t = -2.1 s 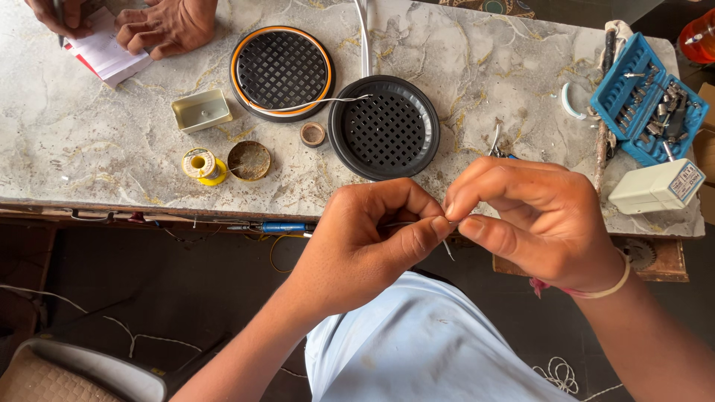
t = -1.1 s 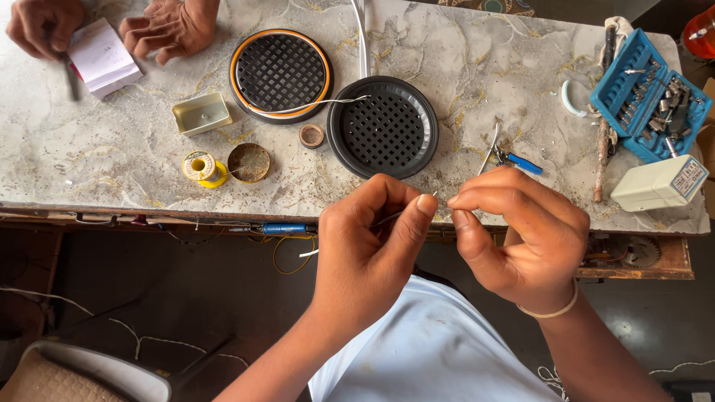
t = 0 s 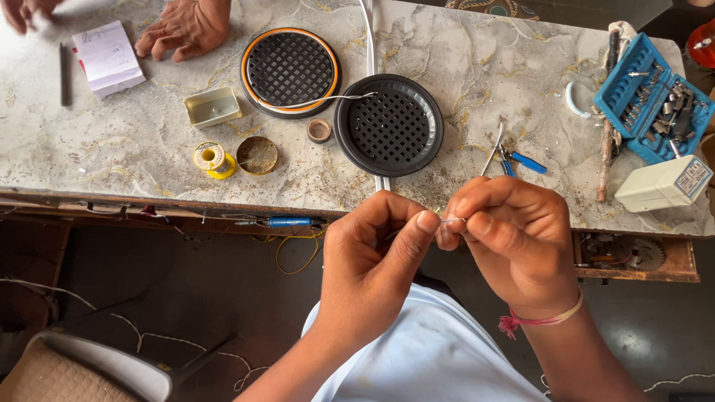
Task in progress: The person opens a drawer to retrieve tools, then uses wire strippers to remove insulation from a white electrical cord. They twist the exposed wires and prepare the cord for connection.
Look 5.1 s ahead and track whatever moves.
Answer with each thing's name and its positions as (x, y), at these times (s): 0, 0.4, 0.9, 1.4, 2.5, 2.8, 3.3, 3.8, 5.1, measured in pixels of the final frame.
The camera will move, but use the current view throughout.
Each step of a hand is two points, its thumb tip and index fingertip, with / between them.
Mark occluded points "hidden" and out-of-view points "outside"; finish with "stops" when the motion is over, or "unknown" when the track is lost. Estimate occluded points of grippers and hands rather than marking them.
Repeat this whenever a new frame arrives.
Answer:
short thin white wire: (393, 233) (394, 240) (391, 237) (389, 234) (374, 207) (366, 196) (253, 208) (257, 186) (262, 185)
left hand: (430, 221)/(431, 231) (434, 228)/(435, 237) (428, 223)/(428, 231) (427, 217)/(424, 229) (411, 185)/(406, 200) (399, 171)/(397, 185) (264, 146)/(265, 148) (263, 137)/(262, 136) (267, 147)/(262, 141)
right hand: (482, 220)/(466, 216) (476, 224)/(462, 220) (475, 211)/(452, 209) (462, 217)/(451, 215) (443, 178)/(433, 179) (431, 167)/(427, 171) (364, 172)/(359, 159) (328, 186)/(327, 178) (329, 188)/(329, 182)

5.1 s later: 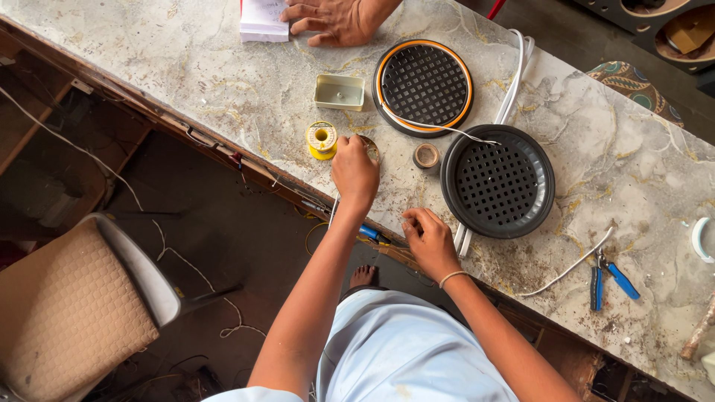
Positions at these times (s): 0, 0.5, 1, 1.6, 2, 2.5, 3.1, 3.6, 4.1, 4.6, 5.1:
short thin white wire: (341, 190) (333, 177) (333, 173) (333, 161) (336, 167) (396, 189) (467, 264) (428, 290) (417, 288) (318, 287) (288, 284)
blue-handled soldering iron: (366, 230) (366, 230) (366, 230) (366, 230) (366, 230) (366, 230) (366, 230) (366, 230) (366, 230) (363, 231) (365, 247)
left hand: (363, 156)/(362, 149) (367, 149)/(362, 143) (373, 145)/(364, 137) (368, 140)/(361, 129) (372, 148)/(364, 133) (416, 189)/(405, 171) (492, 253)/(490, 249) (435, 253)/(432, 255) (420, 257)/(419, 258) (312, 247)/(317, 251) (288, 233)/(294, 238)
right hand: (404, 225)/(406, 217) (405, 227)/(406, 221) (393, 197)/(391, 182) (383, 190)/(385, 161) (387, 189)/(385, 163) (443, 210)/(437, 201) (502, 257)/(497, 257) (520, 294)/(515, 294) (439, 297)/(434, 301) (360, 217)/(358, 229) (378, 231)/(374, 234)

